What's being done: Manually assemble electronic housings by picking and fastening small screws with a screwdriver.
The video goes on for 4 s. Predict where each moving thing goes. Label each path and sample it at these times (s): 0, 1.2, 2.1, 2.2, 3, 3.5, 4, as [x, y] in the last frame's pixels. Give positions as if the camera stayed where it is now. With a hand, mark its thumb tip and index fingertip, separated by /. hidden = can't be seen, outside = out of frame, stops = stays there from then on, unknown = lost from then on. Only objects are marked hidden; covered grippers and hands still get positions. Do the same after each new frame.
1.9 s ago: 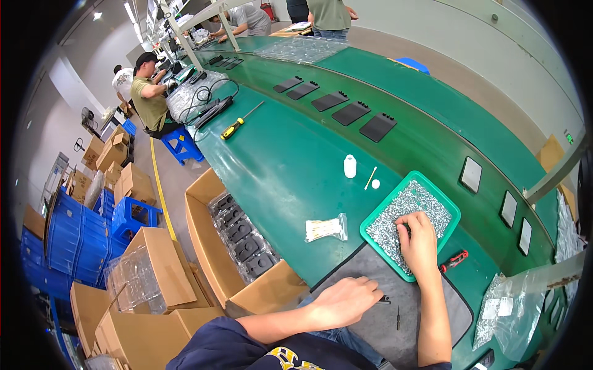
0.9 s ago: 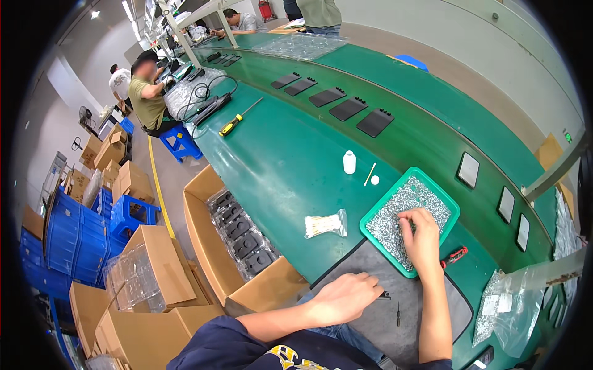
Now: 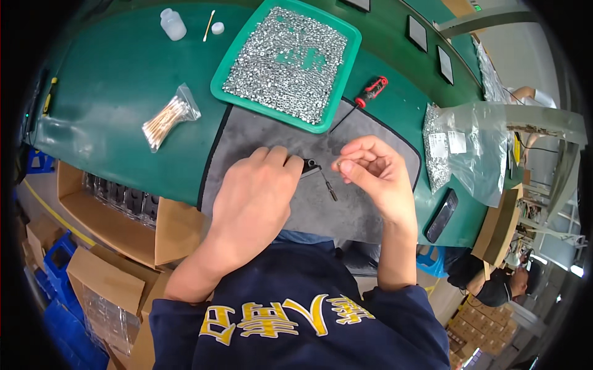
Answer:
black plastic housing with grey panel: [306, 167] [293, 179] [288, 184] [295, 179] [305, 165] stops
small silver nut: [339, 166] [343, 161] [329, 164] [328, 164] [314, 170] hidden hidden
left hand: [279, 183]/[286, 178] [286, 199]/[289, 170] [298, 204]/[309, 175] [294, 201]/[302, 174] [279, 184]/[278, 185] stops
right hand: [339, 171]/[340, 152] [342, 169]/[352, 161] [328, 175]/[331, 170] [329, 175]/[330, 170] [321, 178]/[315, 173] [324, 180]/[327, 159] [323, 181]/[327, 156]

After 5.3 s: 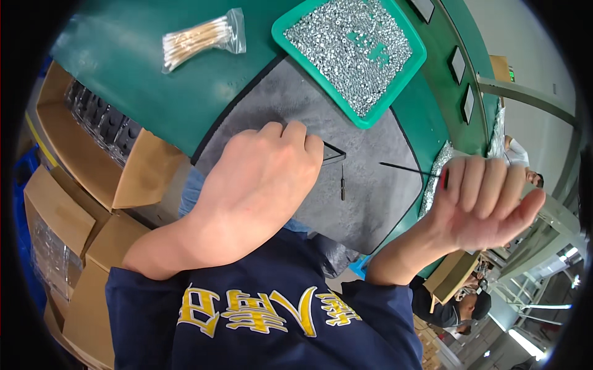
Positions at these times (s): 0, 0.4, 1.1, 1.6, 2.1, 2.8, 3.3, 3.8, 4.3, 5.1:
black plastic housing with grey panel: [328, 154] [338, 157] [337, 161] [326, 163] [268, 186] [253, 194] [247, 195] [256, 192] [297, 150] hidden
red and black screwdriver: [442, 177] [413, 184] [401, 198] [354, 209] [334, 217] [312, 226] [307, 228] [309, 225] [447, 187] [413, 149]
left hand: [286, 161]/[292, 158] [287, 163]/[293, 161] [286, 167]/[294, 163] [282, 168]/[293, 163] [275, 176]/[299, 147] [267, 179]/[298, 147] [264, 181]/[296, 148] [268, 178]/[297, 145] [286, 158]/[290, 145] outside
right hand: [532, 184]/[507, 207] [531, 199]/[480, 246] [495, 243]/[440, 270] [334, 335]/[339, 308] [325, 326]/[331, 310] [313, 340]/[326, 312] [312, 337]/[327, 308] [290, 329]/[309, 303] [481, 180]/[473, 186] [427, 132]/[428, 126]

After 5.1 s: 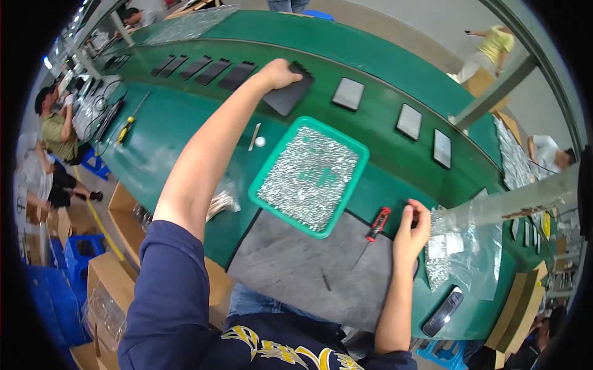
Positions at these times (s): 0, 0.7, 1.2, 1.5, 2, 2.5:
black plastic housing with grey panel: [288, 91] [246, 76] stops
black plastic housing with grey panel: [348, 93] [352, 89] [366, 125] [322, 241] [273, 252] [276, 255]
left hand: [290, 76]/[282, 74] [346, 97]/[334, 87] [353, 107]/[355, 90] [337, 249]/[349, 224] [284, 251]/[307, 233] [270, 251]/[292, 243]
right hand: [403, 208]/[404, 201] [398, 209]/[402, 202] [400, 208]/[404, 202] [331, 258]/[333, 243] [374, 245]/[360, 234] unknown

